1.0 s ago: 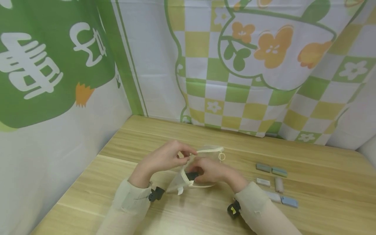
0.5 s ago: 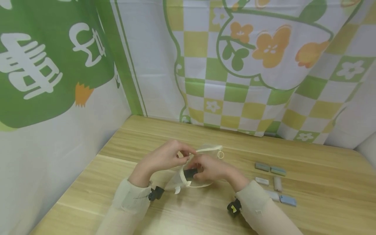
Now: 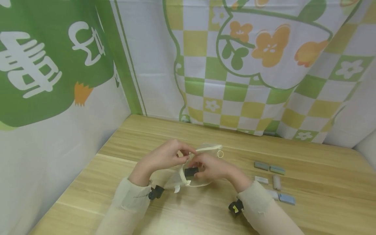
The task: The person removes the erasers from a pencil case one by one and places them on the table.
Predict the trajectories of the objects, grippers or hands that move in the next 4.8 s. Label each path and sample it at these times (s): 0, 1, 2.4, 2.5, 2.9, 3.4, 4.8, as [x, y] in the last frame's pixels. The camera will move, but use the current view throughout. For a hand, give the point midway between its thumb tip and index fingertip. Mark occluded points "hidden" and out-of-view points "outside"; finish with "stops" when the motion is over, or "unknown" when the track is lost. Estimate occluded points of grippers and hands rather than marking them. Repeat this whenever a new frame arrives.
black eraser: [192, 172] [199, 172] [218, 177] [220, 178] [226, 177] [235, 182] [252, 194]
right hand: [188, 171] [195, 172] [212, 177] [214, 178] [220, 178] [228, 181] [245, 193]

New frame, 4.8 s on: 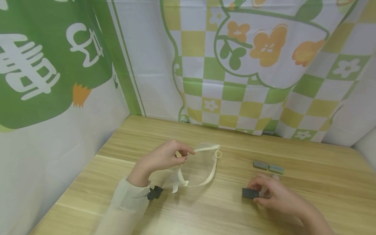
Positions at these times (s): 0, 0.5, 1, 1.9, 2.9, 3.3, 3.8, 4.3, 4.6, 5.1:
black eraser: [250, 193] [253, 197] [256, 202] [257, 204] hidden hidden hidden hidden hidden hidden
right hand: [243, 193] [246, 197] [247, 201] [245, 199] [187, 178] [180, 182] [180, 182] [179, 181] [178, 183] [178, 180]

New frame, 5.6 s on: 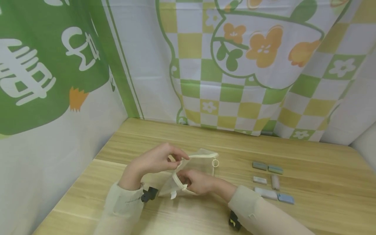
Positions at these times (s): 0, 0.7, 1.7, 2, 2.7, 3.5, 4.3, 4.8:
wide white eraser: hidden hidden [181, 181] [183, 180] [190, 180] [204, 178] [220, 182] [232, 184]
right hand: [178, 182] [179, 184] [177, 179] [180, 177] [186, 178] [200, 177] [215, 181] [226, 182]

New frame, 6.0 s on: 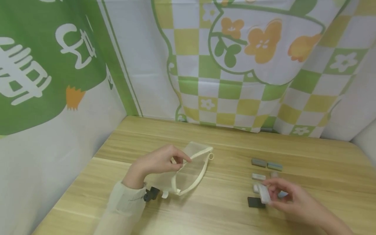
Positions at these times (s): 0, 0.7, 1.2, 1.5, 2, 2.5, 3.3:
wide white eraser: [264, 194] [274, 201] [275, 205] stops
left hand: [181, 163] [183, 164] [182, 165] [183, 165] [185, 167] [187, 170] [191, 177]
right hand: [259, 192] [268, 199] [268, 203] stops

